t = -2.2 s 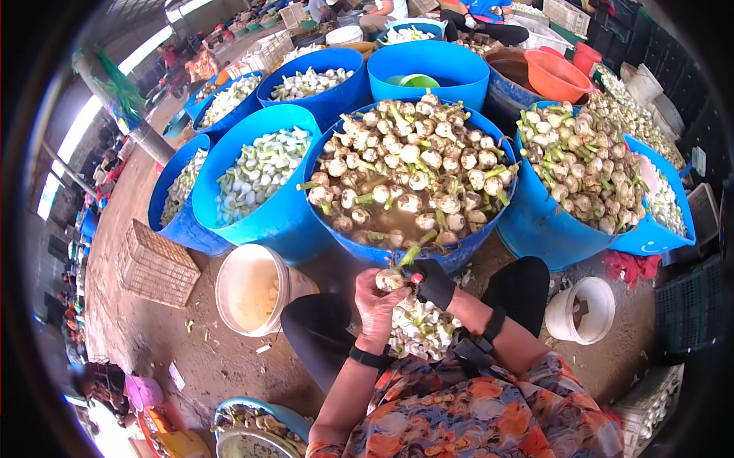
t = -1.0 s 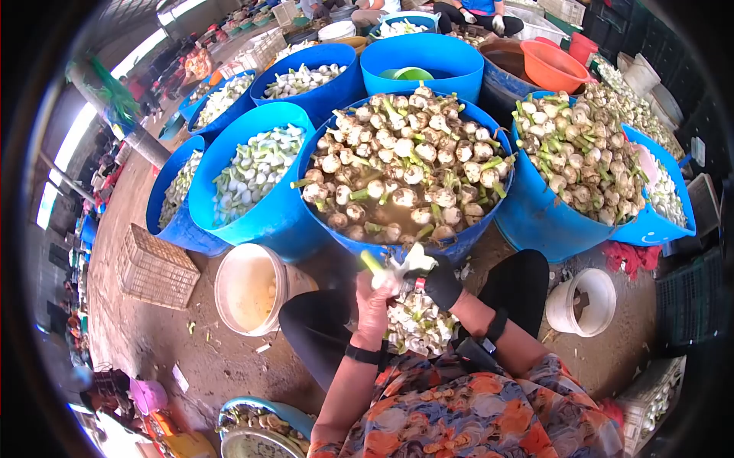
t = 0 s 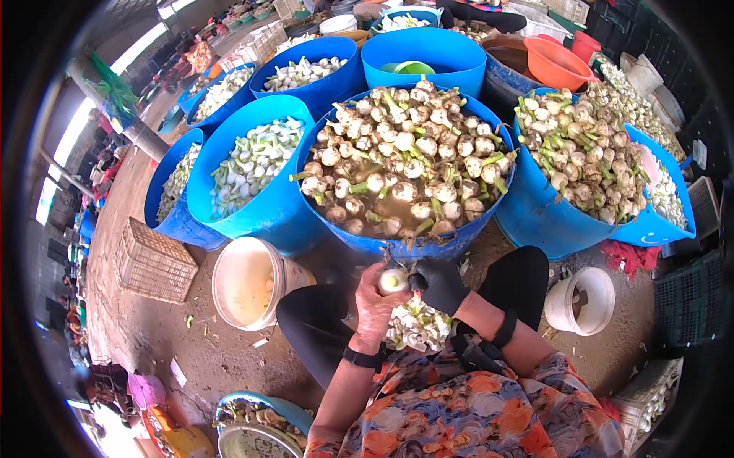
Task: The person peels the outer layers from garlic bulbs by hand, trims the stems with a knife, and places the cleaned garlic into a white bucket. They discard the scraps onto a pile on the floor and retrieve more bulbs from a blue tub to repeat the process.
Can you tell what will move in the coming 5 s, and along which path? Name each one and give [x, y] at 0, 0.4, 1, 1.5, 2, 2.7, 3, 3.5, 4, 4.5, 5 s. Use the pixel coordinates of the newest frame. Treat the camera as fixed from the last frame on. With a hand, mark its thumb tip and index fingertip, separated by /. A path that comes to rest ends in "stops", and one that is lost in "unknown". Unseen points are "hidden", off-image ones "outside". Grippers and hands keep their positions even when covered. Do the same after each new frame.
small knife with red handle: [413, 283] [431, 278] [428, 279] [430, 282] [421, 287] [406, 295] [406, 304] [403, 299] [402, 297] [408, 306] hidden
garlic bulb with green stem: [392, 282] [393, 280] [394, 284] [370, 286] [357, 283] [367, 292] [364, 297] [368, 295] [366, 296] [355, 295] [257, 210]
left hand: [410, 293]/[390, 266] [406, 293]/[391, 267] [388, 279]/[392, 266] [348, 268]/[369, 266] [330, 260]/[352, 267] [346, 250]/[363, 277] [334, 259]/[352, 280] [344, 261]/[361, 285] [349, 260]/[359, 281] [336, 264]/[348, 283] [242, 223]/[265, 204]
right hand: [414, 279]/[420, 278] [419, 267]/[425, 264] [416, 269]/[421, 271] [418, 273]/[421, 263] [415, 291]/[410, 289] [389, 293]/[382, 277] [396, 300]/[393, 292] [390, 296]/[387, 285] [386, 294]/[384, 283] [400, 301]/[395, 294] [403, 261]/[396, 248]

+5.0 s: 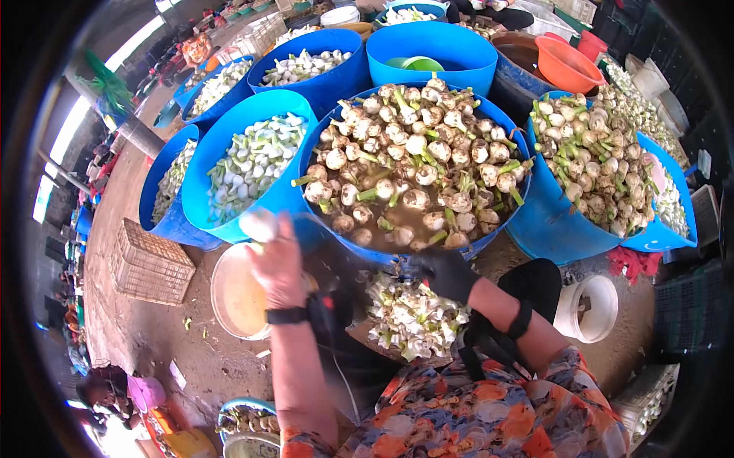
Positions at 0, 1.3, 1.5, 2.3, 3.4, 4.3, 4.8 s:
small knife with red handle: hidden [405, 274] [409, 287] [420, 307] [417, 315] [443, 294] [459, 310]
garlic bulb with green stem: hidden [388, 289] [390, 300] [384, 306] [393, 310] [389, 308] [364, 300]
left hand: [242, 239]/[267, 217] [412, 299]/[384, 280] [404, 309]/[391, 290] [380, 303]/[381, 287] [413, 315]/[389, 297] [370, 299]/[379, 291] [346, 292]/[359, 283]
right hand: [418, 280]/[411, 265] [389, 269]/[398, 272] [394, 283]/[398, 282] [407, 307]/[401, 292] [409, 308]/[405, 296] [420, 291]/[415, 295] [437, 308]/[432, 299]

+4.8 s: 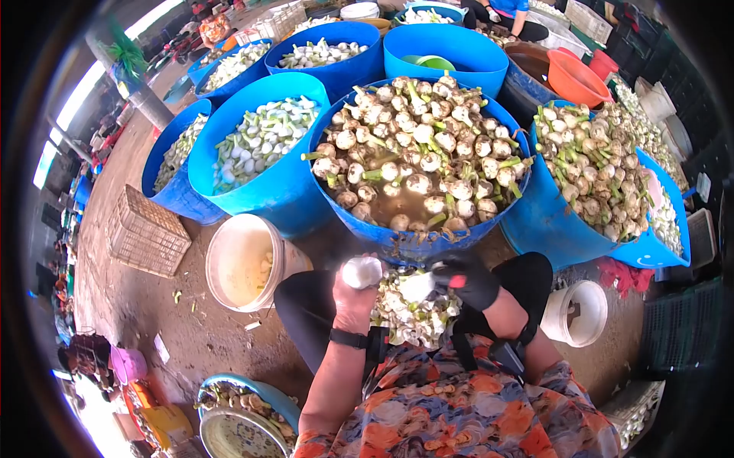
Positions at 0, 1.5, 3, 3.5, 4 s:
small knife with red handle: [455, 282] [400, 220] [423, 274] [422, 272] hidden
garlic bulb with green stem: hidden hidden [389, 269] [386, 271] [398, 288]
left hand: [344, 263]/[357, 255] [342, 244]/[349, 245] [368, 254]/[402, 263] [398, 276]/[395, 265] [410, 305]/[405, 276]
right hand: [434, 277]/[430, 270] [397, 218]/[399, 212] [410, 273]/[405, 258] [414, 269]/[409, 254] [419, 263]/[418, 250]

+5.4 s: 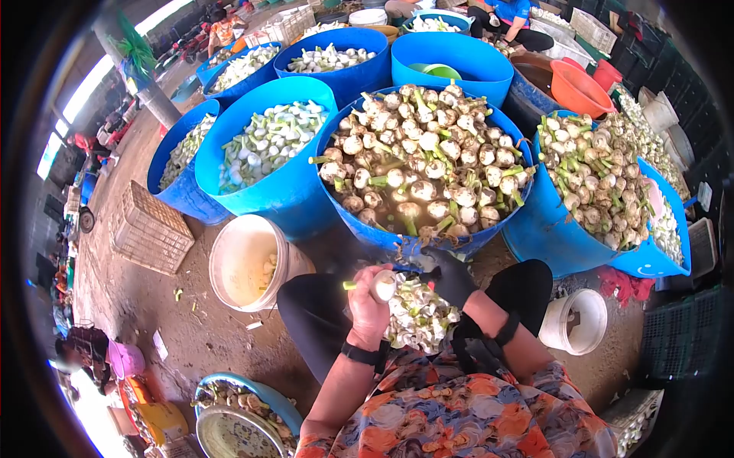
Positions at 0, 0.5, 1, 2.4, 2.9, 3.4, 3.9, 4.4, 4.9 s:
small knife with red handle: [430, 284] [417, 298] [415, 299] hidden [413, 231] [425, 228] [437, 225] [449, 222] [421, 254]
garlic bulb with green stem: [382, 286] [384, 283] [384, 285] [357, 262] hidden hidden hidden hidden hidden
garlic bulb with green stem: hidden hidden hidden hidden hidden hidden [402, 209] [411, 242] [398, 265]
left hand: [366, 272]/[380, 271] [361, 262]/[384, 272] [365, 259]/[386, 276] [335, 243]/[359, 244] [350, 227]/[358, 228] [374, 247]/[384, 252] [359, 247]/[368, 251] [378, 238]/[399, 231] [417, 275]/[397, 255]
right hand: [425, 274]/[427, 257] [410, 294]/[402, 282] [406, 295]/[401, 283] [390, 314]/[383, 310] [413, 228]/[417, 193] [400, 219]/[399, 202] [416, 210]/[416, 197] [430, 209]/[423, 201] [413, 251]/[413, 254]

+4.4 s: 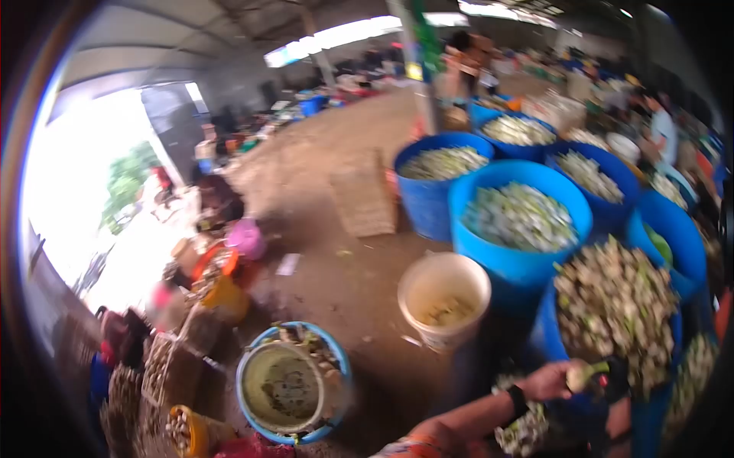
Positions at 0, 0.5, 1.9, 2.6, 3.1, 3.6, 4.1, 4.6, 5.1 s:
small knife with red handle: [603, 380] [582, 390] [577, 410] [577, 403] [578, 416] [557, 420] [571, 398] [583, 376] [591, 357]
garlic bulb with green stem: [579, 377] [567, 387] [558, 396] [557, 406] [562, 408] [556, 401] [561, 394] [562, 240] hidden
left hand: [576, 361]/[588, 366] [573, 402]/[574, 380] [565, 397]/[565, 399] [558, 424]/[568, 398] [557, 422]/[566, 396] [555, 383]/[562, 386] [560, 383]/[573, 381] [558, 293]/[574, 306] [574, 365]/[574, 360]
right hand: [601, 363]/[601, 353] [581, 384]/[577, 386] [560, 394]/[564, 388] [580, 396]/[587, 391] [576, 408]/[594, 390] [558, 410]/[566, 406] [557, 418]/[572, 399] [586, 360]/[586, 354] [590, 351]/[588, 348]

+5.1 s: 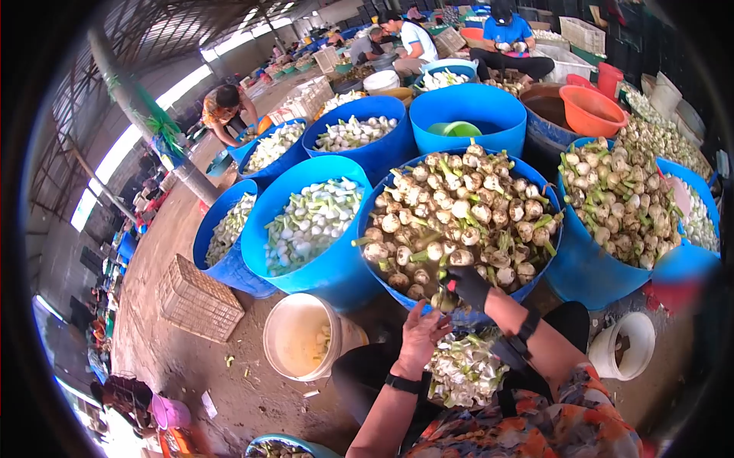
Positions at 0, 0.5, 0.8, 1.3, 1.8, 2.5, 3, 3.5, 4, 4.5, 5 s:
small knife with red handle: [451, 285] [451, 329] [467, 338] [471, 346] [471, 338] [480, 340] [515, 348] [451, 368] [440, 327] [431, 291] [460, 319]
garlic bulb with green stem: [444, 300] [440, 336] [445, 343] [442, 346] [448, 349] [460, 353] [431, 345] [433, 340] [324, 331] hidden hidden
left hand: [432, 313]/[432, 306] [457, 344]/[438, 326] [444, 345]/[442, 329] [442, 343]/[454, 336] [457, 354]/[452, 340] [467, 363]/[463, 344] [415, 331]/[426, 334] [416, 328]/[428, 329] [309, 329]/[319, 318] [373, 310]/[379, 307] [454, 336]/[433, 313]
right hand: [444, 283]/[440, 282] [440, 325]/[444, 324] [456, 335]/[447, 326] [459, 346]/[458, 335] [465, 331]/[467, 320] [467, 335]/[465, 333] [491, 348]/[487, 339] [446, 365]/[438, 361] [439, 310]/[439, 305] [428, 292]/[430, 284] [445, 314]/[443, 315]

